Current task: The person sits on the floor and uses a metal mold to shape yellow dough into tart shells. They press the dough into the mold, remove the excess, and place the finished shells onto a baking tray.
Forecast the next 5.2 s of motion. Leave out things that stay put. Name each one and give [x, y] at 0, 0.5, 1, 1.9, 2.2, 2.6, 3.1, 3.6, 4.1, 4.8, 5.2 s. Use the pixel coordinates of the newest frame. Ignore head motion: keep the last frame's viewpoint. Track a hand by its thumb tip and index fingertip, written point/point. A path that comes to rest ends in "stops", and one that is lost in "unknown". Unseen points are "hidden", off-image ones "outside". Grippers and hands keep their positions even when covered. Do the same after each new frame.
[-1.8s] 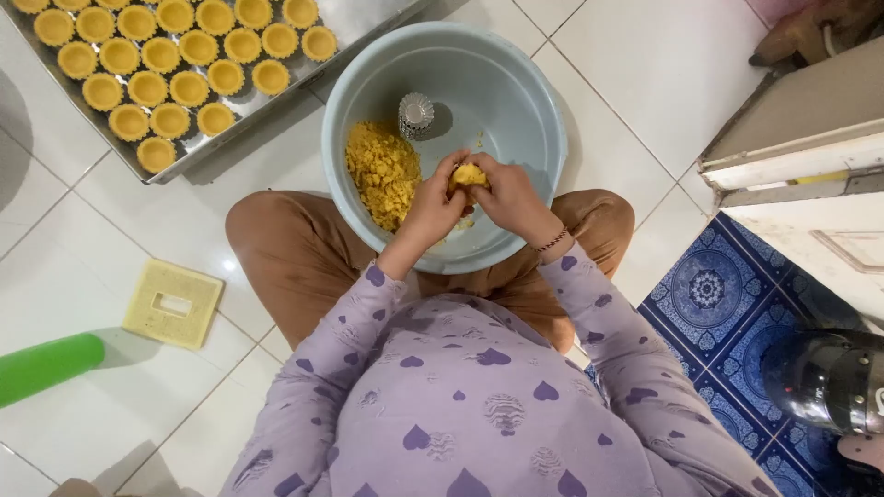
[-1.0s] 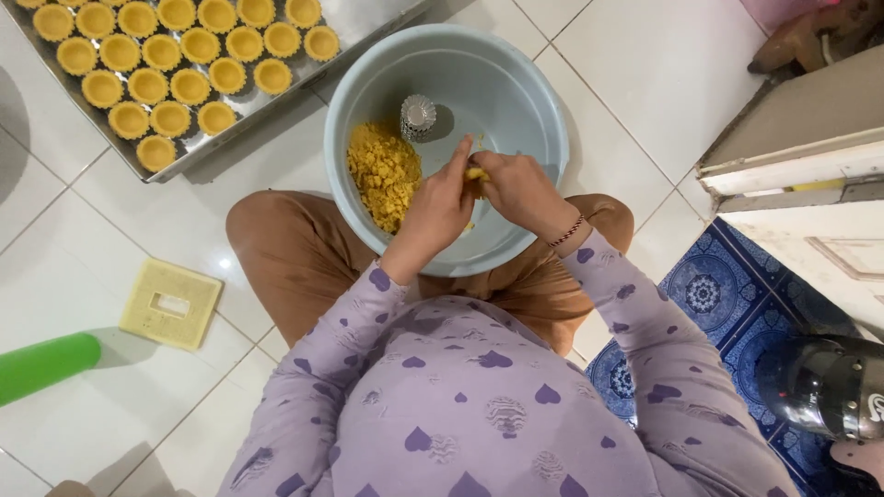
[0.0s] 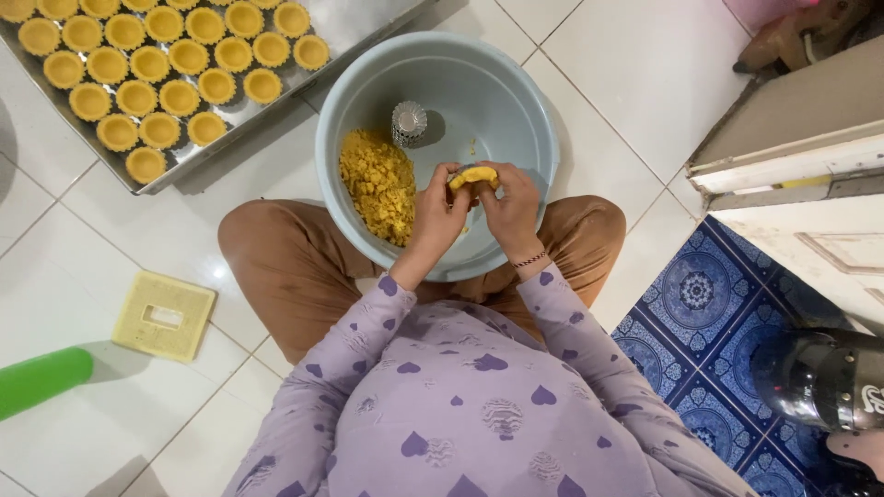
fluted metal tart mold with yellow dough: [474, 179] [475, 170] [469, 178] [470, 172] [471, 161] [473, 165] [469, 176] [465, 192] [452, 202] [456, 199] [458, 198]
left hand: [461, 184]/[466, 171] [461, 184]/[451, 143] [464, 188]/[455, 138] [457, 182]/[456, 132] [458, 182]/[455, 131] [456, 175]/[465, 131] [460, 183]/[463, 144] [458, 198]/[465, 184] [451, 199]/[451, 185] [454, 197]/[460, 180] [452, 195]/[453, 172]
right hand: [479, 174]/[478, 164] [475, 170]/[476, 177] [474, 172]/[478, 173] [470, 166]/[477, 172] [471, 164]/[472, 174] [467, 164]/[472, 167] [470, 178]/[478, 180] [454, 204]/[448, 162] [457, 194]/[460, 155] [425, 225]/[425, 177] [437, 238]/[424, 187]

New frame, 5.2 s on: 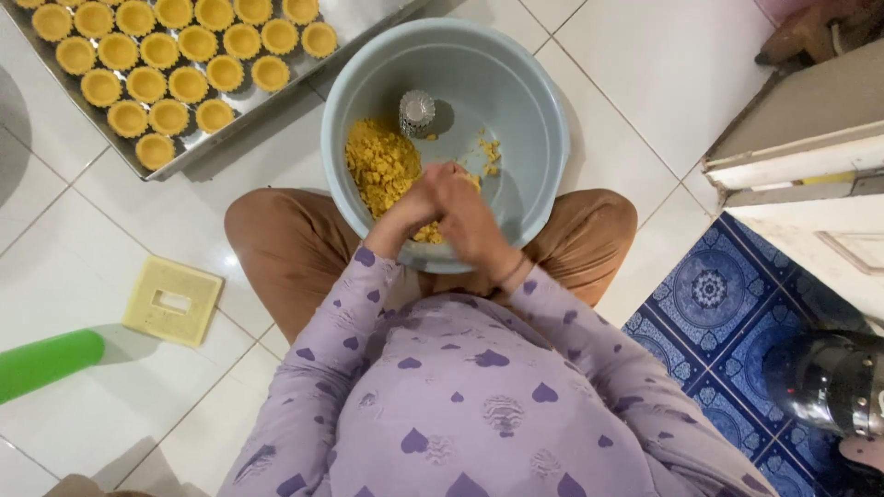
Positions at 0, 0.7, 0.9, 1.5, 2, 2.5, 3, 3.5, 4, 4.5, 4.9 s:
fluted metal tart mold with yellow dough: [466, 188] [457, 182] [462, 184] [463, 181] [474, 189] [474, 190] [478, 191] [480, 192] [482, 188] stops
left hand: [459, 185]/[461, 161] [461, 187]/[461, 166] [465, 189]/[468, 157] [458, 177]/[457, 143] [473, 191]/[469, 146] [469, 196]/[470, 144] [468, 199]/[472, 147] [467, 201]/[478, 140] [472, 198]/[479, 133] [470, 194]/[468, 120] [475, 197]/[474, 124]
right hand: [443, 228]/[431, 175] [479, 168]/[491, 133] [457, 179]/[457, 165] [465, 173]/[465, 159] [474, 181]/[474, 168] [476, 182]/[482, 175] [474, 185]/[478, 174] [476, 187]/[477, 171] [479, 185]/[481, 170] [477, 179]/[470, 162] [479, 176]/[476, 157]

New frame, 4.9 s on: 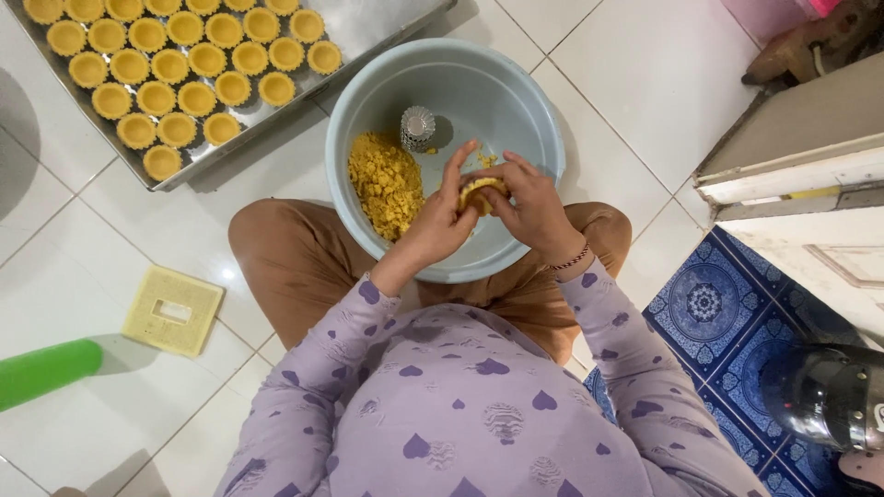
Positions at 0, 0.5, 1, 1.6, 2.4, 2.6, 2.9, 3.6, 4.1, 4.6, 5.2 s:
fluted metal tart mold with yellow dough: [482, 196] [478, 192] [477, 198] [463, 209] [462, 202] [459, 199] [463, 200] [455, 213] [461, 199] [449, 205] [452, 204]
left hand: [473, 209]/[472, 140] [474, 201]/[460, 136] [468, 208]/[469, 143] [463, 224]/[473, 202] [459, 220]/[469, 198] [462, 213]/[473, 193] [458, 210]/[466, 192] [457, 216]/[467, 192] [466, 205]/[470, 183] [457, 211]/[453, 162] [458, 210]/[467, 185]
right hand: [477, 189]/[474, 171] [480, 186]/[480, 174] [474, 191]/[480, 184] [430, 276]/[403, 228] [437, 230]/[417, 186] [429, 263]/[411, 207] [437, 235]/[427, 189] [483, 192]/[485, 149] [434, 256]/[428, 191] [454, 197]/[469, 156] [485, 173]/[482, 135]

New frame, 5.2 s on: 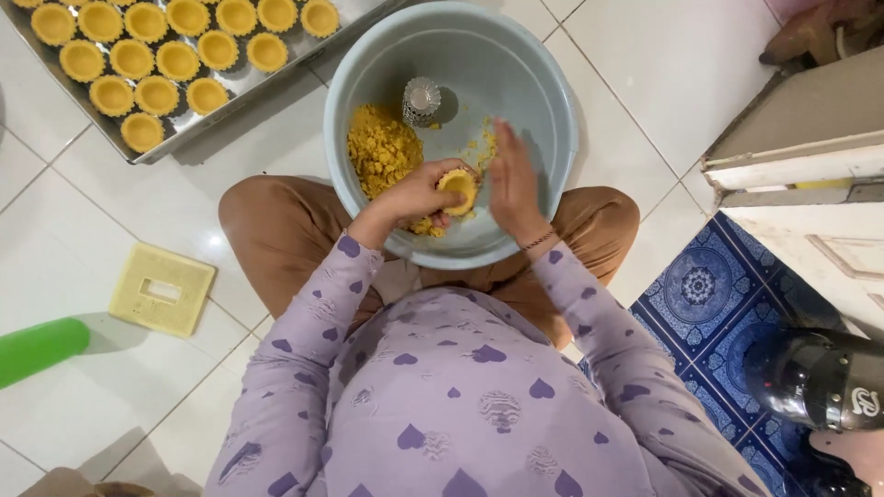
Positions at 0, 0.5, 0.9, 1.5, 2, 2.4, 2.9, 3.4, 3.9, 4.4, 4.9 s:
fluted metal tart mold with yellow dough: [457, 191] [462, 189] [463, 187] [463, 185] [461, 181] [468, 174] hidden hidden hidden [477, 186] [481, 182]
left hand: [463, 197]/[473, 170] [464, 197]/[470, 176] [472, 180]/[475, 177] [468, 191]/[471, 172] [465, 185]/[469, 164] [463, 191]/[474, 172] [462, 187]/[469, 176] [467, 197]/[475, 176] [473, 201]/[479, 177] [473, 190]/[477, 154] [481, 186]/[481, 141]
right hand: [496, 161]/[494, 120] [475, 186]/[474, 139] [457, 233]/[449, 176] [477, 180]/[477, 134] [486, 166]/[488, 122] [445, 227]/[432, 163] [459, 200]/[450, 141] [462, 201]/[451, 140] [463, 199]/[464, 143] [469, 186]/[467, 155] [483, 175]/[485, 161]

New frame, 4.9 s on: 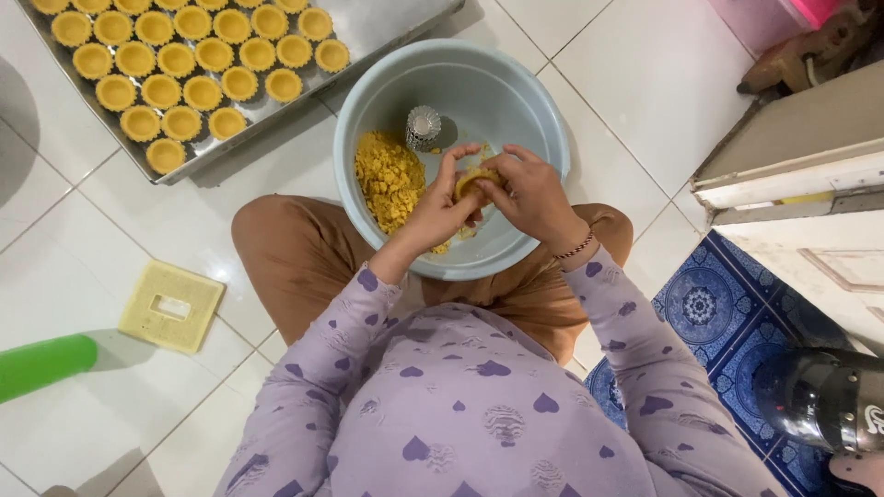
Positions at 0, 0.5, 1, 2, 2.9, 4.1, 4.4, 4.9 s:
fluted metal tart mold with yellow dough: [478, 188] [478, 185] [480, 184] [488, 183] [485, 174] [488, 165] stops
left hand: [478, 191]/[477, 150] [477, 188]/[475, 140] [474, 192]/[472, 139] [484, 191]/[483, 144] [486, 190]/[476, 126] [495, 182]/[486, 115] [452, 147]/[490, 133] [480, 153]/[481, 108]
right hand: [480, 182]/[481, 169] [482, 180]/[484, 167] [482, 180]/[485, 164] [489, 175]/[490, 162] [492, 168]/[494, 153] [488, 159]/[492, 141] [480, 154]/[449, 129] [482, 151]/[490, 127]

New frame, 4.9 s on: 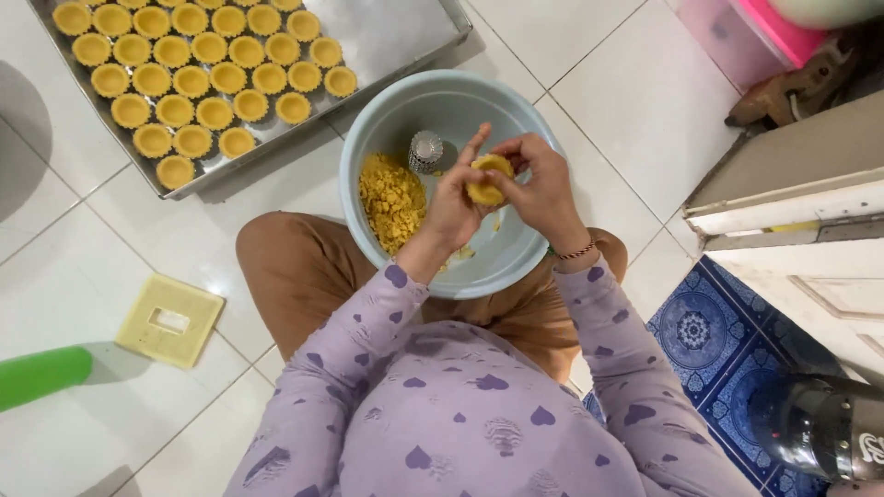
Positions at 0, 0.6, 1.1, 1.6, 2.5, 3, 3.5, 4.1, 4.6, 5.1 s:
fluted metal tart mold with yellow dough: [489, 181] [489, 195] [493, 198] [481, 184] [495, 199] [494, 199] [482, 192] [494, 178] [479, 188] [492, 177]
left hand: [482, 174]/[483, 132] [489, 202]/[497, 150] [488, 206]/[491, 152] [453, 157]/[488, 148] [487, 204]/[494, 144] [487, 204]/[496, 144] [478, 170]/[485, 133] [471, 152]/[497, 153] [447, 154]/[489, 139] [482, 163]/[484, 133]
right hand: [484, 172]/[492, 150] [490, 189]/[493, 170] [490, 196]/[490, 173] [558, 155]/[536, 121] [494, 193]/[484, 167] [495, 192]/[495, 177] [484, 186]/[490, 168] [525, 156]/[500, 112] [498, 166]/[498, 177] [490, 168]/[495, 151]

